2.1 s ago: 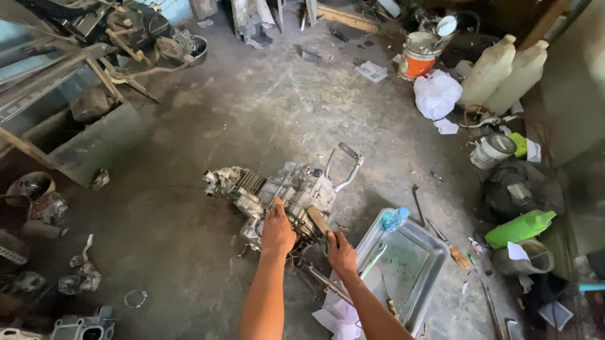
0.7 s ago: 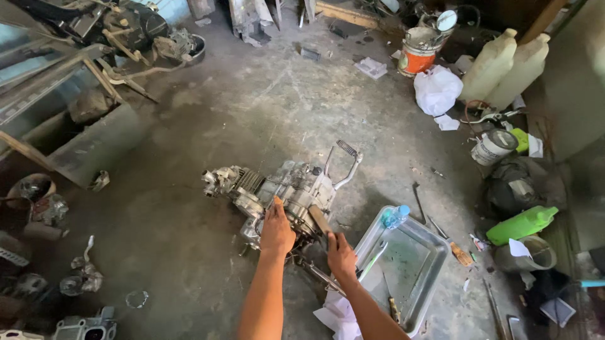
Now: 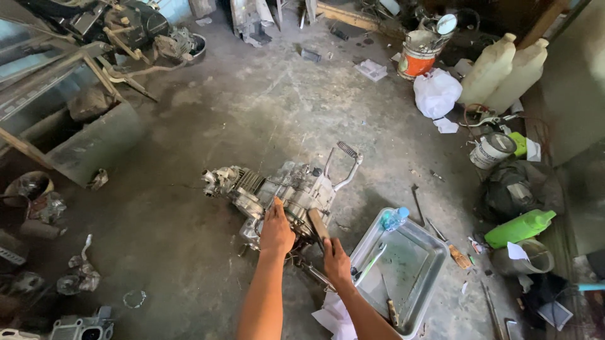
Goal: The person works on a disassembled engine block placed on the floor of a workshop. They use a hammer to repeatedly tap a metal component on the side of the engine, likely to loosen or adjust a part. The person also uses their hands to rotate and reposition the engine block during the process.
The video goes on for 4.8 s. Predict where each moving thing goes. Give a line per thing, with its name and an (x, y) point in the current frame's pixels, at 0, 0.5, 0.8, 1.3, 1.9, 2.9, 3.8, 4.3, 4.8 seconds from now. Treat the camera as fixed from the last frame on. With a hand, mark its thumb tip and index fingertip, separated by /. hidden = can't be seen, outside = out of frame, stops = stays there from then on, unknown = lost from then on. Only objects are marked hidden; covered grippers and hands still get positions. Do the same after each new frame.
wooden-handled wire brush: (325, 239) (326, 229) (323, 239) (321, 223) (320, 221) (322, 226) (321, 227) (323, 235) (321, 246)
right hand: (327, 242)/(328, 244) (327, 233)/(327, 237) (326, 242)/(327, 241) (320, 224)/(325, 225) (320, 223)/(325, 224) (321, 228)/(327, 229) (322, 229)/(323, 233) (324, 238)/(325, 245) (319, 249)/(319, 259)

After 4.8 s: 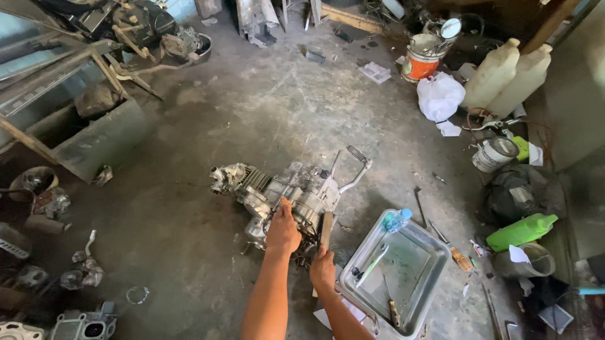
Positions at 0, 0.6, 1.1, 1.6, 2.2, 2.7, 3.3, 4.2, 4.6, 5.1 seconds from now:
wooden-handled wire brush: (324, 246) (327, 243) (331, 239) (324, 249) (325, 250) (331, 251) (324, 252) (325, 256) (331, 251) (335, 237)
right hand: (322, 249)/(322, 258) (324, 245)/(327, 254) (327, 236)/(332, 240) (322, 248)/(322, 259) (323, 250)/(324, 258) (330, 249)/(329, 258) (323, 249)/(320, 260) (322, 254)/(322, 262) (328, 249)/(329, 259) (336, 231)/(331, 240)

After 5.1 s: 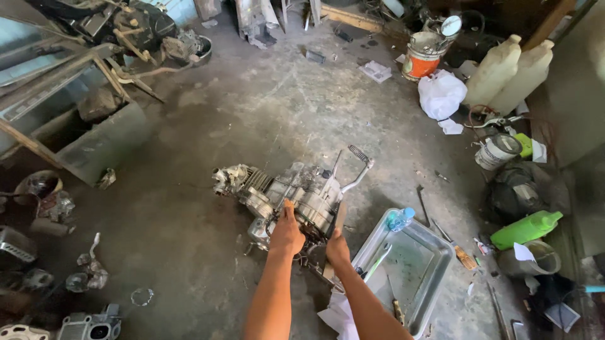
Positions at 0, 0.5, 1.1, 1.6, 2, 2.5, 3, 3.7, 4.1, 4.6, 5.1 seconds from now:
wooden-handled wire brush: (337, 236) (319, 262) (319, 259) (351, 255) (373, 253) (377, 258) (393, 265) (347, 258) (319, 265) (311, 245) (318, 240)
left hand: (294, 235)/(290, 208) (293, 235)/(285, 201) (295, 233)/(289, 203) (321, 233)/(325, 212) (322, 253)/(329, 241) (326, 253)/(335, 236) (339, 234)/(342, 212) (286, 211)/(257, 203) (291, 213)/(261, 201) stops
right hand: (337, 230)/(332, 239) (316, 259)/(316, 271) (317, 259)/(317, 269) (354, 254)/(336, 263) (378, 251)/(360, 261) (381, 256)/(364, 268) (395, 264)/(377, 270) (348, 257)/(337, 268) (319, 263)/(315, 275) (306, 240)/(307, 252) (312, 240)/(316, 247)

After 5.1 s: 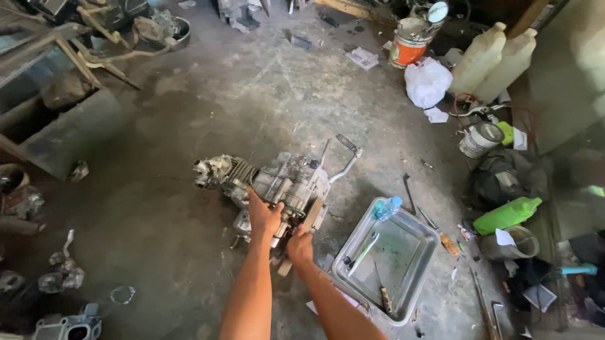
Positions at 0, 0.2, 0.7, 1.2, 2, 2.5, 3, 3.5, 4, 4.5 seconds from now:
wooden-handled wire brush: (304, 231) (301, 232) (304, 230) (302, 252) (301, 233) (295, 250) (305, 239) (311, 226) (303, 244) (303, 250)
right hand: (298, 231)/(303, 238) (296, 228)/(296, 239) (300, 227)/(301, 238) (297, 249)/(299, 261) (298, 228)/(297, 240) (291, 244)/(291, 258) (303, 241)/(306, 231) (307, 228)/(313, 224) (300, 246)/(303, 239) (296, 250)/(301, 258)

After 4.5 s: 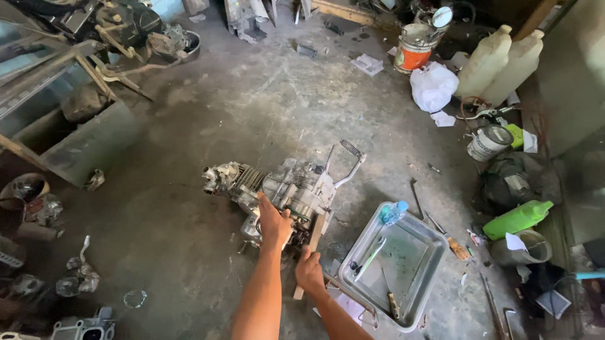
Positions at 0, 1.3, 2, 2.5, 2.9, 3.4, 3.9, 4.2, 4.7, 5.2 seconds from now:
wooden-handled wire brush: (311, 251) (319, 243) (314, 256) (316, 249) (311, 244) (317, 261) (335, 240) (330, 227) (335, 225) (327, 229)
right hand: (305, 251)/(309, 259) (312, 240)/(317, 250) (308, 252)/(311, 262) (308, 250)/(312, 245) (304, 242)/(307, 246) (310, 264)/(316, 269) (338, 244)/(338, 243) (330, 227)/(335, 222) (335, 225)/(338, 220) (327, 228)/(331, 224)

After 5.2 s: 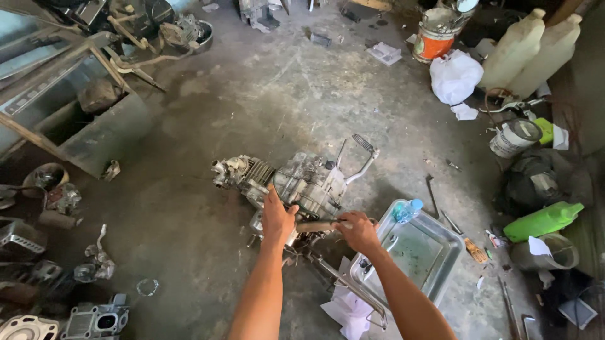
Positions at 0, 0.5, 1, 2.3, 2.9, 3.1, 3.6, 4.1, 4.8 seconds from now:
wooden-handled wire brush: (335, 226) (337, 225) (340, 227) (332, 228) (345, 235) (333, 227) (350, 232) (336, 233) (339, 245)
left hand: (295, 205)/(270, 189) (295, 204)/(271, 188) (295, 204)/(271, 187) (295, 204)/(269, 190) (297, 202)/(270, 193) (296, 202)/(268, 193) (299, 197)/(269, 194) (303, 194)/(268, 192) (307, 201)/(270, 189)
right hand: (335, 225)/(339, 221) (338, 225)/(342, 220) (343, 227)/(345, 221) (332, 231)/(340, 227) (346, 236)/(352, 234) (331, 229)/(338, 226) (349, 234)/(357, 231) (335, 233)/(342, 233) (341, 248)/(344, 247)

